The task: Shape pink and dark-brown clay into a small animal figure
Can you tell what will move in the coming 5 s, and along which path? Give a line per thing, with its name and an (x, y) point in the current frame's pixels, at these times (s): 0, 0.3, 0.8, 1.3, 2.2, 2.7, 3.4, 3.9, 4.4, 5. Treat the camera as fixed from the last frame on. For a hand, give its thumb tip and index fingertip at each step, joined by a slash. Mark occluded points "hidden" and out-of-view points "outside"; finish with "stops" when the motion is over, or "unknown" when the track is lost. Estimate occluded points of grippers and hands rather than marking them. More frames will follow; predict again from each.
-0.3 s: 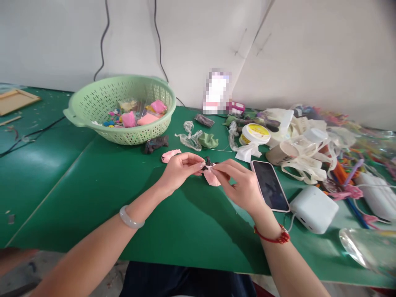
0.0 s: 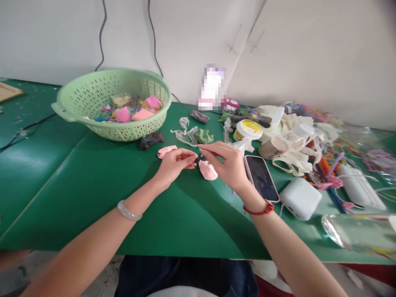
small dark-brown clay piece: (197, 160) (197, 160) (197, 160) (202, 162) (203, 159) (203, 160) (206, 159) (204, 160) (203, 166) (203, 161)
left hand: (202, 156)/(196, 156) (200, 163)/(197, 160) (202, 157)/(195, 156) (206, 157)/(205, 161) (206, 153)/(203, 159) (209, 165)/(207, 160) (207, 160)/(203, 156) (207, 159)/(204, 157) (210, 163)/(204, 160) (206, 156)/(204, 157)
right hand: (203, 150)/(197, 150) (151, 134)/(157, 138) (182, 132)/(179, 134) (200, 164)/(203, 170) (203, 164)/(205, 168) (208, 160)/(204, 170) (213, 156)/(208, 168) (223, 150)/(222, 164) (205, 161)/(205, 171) (208, 160)/(208, 165)

